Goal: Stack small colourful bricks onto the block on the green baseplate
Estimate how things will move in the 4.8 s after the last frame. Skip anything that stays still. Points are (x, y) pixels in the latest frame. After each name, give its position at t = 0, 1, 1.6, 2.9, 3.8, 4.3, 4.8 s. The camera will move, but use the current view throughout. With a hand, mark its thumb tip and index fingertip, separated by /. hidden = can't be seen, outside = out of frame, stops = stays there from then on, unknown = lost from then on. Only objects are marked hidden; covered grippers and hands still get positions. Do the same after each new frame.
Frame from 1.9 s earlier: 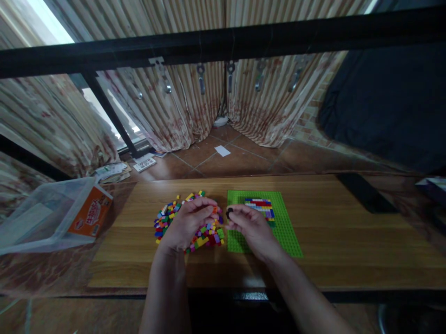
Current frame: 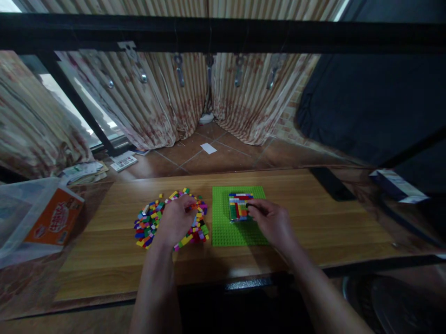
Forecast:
left hand: (193, 211)/(199, 208) (227, 218)/(233, 210) (227, 218)/(233, 210) (179, 199)/(180, 194) stops
right hand: (249, 208)/(245, 205) (252, 210)/(248, 210) (250, 210)/(250, 203) (199, 225)/(205, 224) (204, 223)/(204, 227) (206, 228)/(204, 227) (205, 227)/(200, 227)

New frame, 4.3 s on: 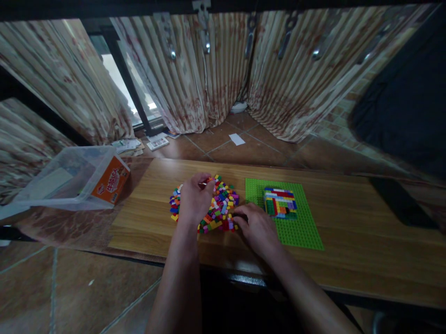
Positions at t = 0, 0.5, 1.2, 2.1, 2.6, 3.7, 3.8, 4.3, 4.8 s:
small orange brick: hidden hidden hidden hidden hidden (228, 187) (227, 190) (226, 205) (231, 203)
left hand: (213, 181)/(213, 177) (215, 180)/(214, 176) (223, 181)/(219, 176) (225, 182)/(222, 177) (224, 181)/(220, 177) (230, 191)/(231, 182) (227, 194)/(230, 184) (225, 209)/(232, 206) (228, 209)/(234, 205)
right hand: (237, 217)/(233, 216) (235, 215)/(229, 214) (297, 209)/(292, 206) (301, 207)/(294, 207) (293, 213)/(294, 213) (289, 204)/(291, 209) (288, 204)/(290, 208) (291, 206)/(286, 210) (241, 231)/(238, 222)

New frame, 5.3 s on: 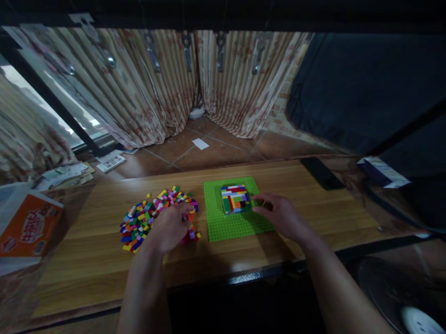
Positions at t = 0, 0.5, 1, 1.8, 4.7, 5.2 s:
right hand: (255, 207)/(250, 201) (249, 208)/(247, 197) (246, 197)/(249, 202) (245, 200)/(248, 207) (196, 244)/(187, 236) (195, 228)/(191, 229)

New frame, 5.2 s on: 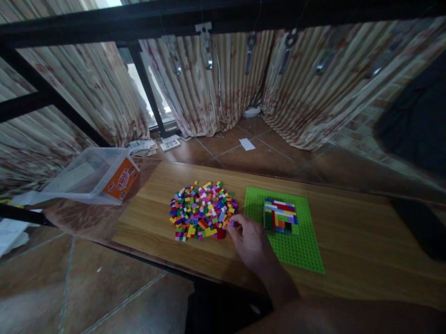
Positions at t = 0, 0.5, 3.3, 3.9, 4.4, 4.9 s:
small magenta brick: hidden hidden (235, 205) (251, 210) (267, 215) (305, 218)
right hand: (231, 228)/(228, 226) (227, 222)/(220, 218) (243, 209)/(236, 206) (234, 203)/(231, 205) (270, 216)/(263, 217) (309, 218)/(295, 221)

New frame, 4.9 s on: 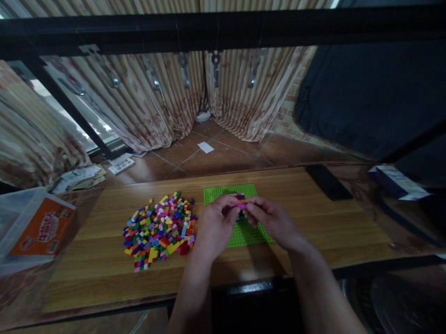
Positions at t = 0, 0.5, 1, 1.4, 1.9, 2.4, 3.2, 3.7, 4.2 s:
small magenta brick: (242, 206) (239, 214) (240, 216) (241, 213) (241, 213) (243, 218) stops
left hand: (239, 208)/(244, 207) (236, 217)/(241, 218) (236, 225)/(241, 223) (239, 226)/(241, 220) (240, 227)/(242, 221) (221, 213)/(223, 209) (224, 221)/(226, 210) (233, 214)/(241, 204) (229, 213)/(239, 204)
right hand: (246, 205)/(240, 210) (243, 214)/(238, 217) (243, 215)/(241, 217) (243, 213)/(244, 210) (243, 211)/(245, 209) (254, 197)/(253, 200) (240, 199)/(241, 193) (209, 222)/(204, 214) unknown

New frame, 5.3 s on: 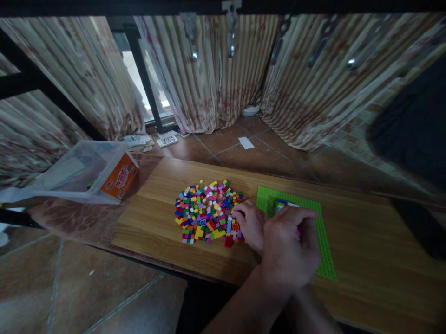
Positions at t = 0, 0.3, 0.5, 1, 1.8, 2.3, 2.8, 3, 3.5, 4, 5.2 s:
small yellow brick: hidden hidden (311, 211) (290, 227) (291, 225) (293, 225) hidden hidden hidden hidden hidden
left hand: (311, 220)/(327, 220) (287, 202)/(294, 197) (268, 192)/(268, 188) (275, 212)/(274, 204) (282, 226)/(283, 219) (279, 223)/(282, 220) (280, 216)/(278, 201) (277, 211)/(276, 198) (279, 215)/(277, 215) (279, 208)/(274, 205) (321, 228)/(335, 233)
right hand: (236, 211)/(232, 214) (276, 204)/(269, 204) (311, 213)/(305, 215) (295, 226)/(292, 229) (296, 224)/(299, 224) (330, 210)/(321, 210) (334, 206)/(315, 210) (350, 210)/(333, 222) (300, 222)/(300, 220) (324, 212)/(318, 221) (237, 210)/(230, 203)

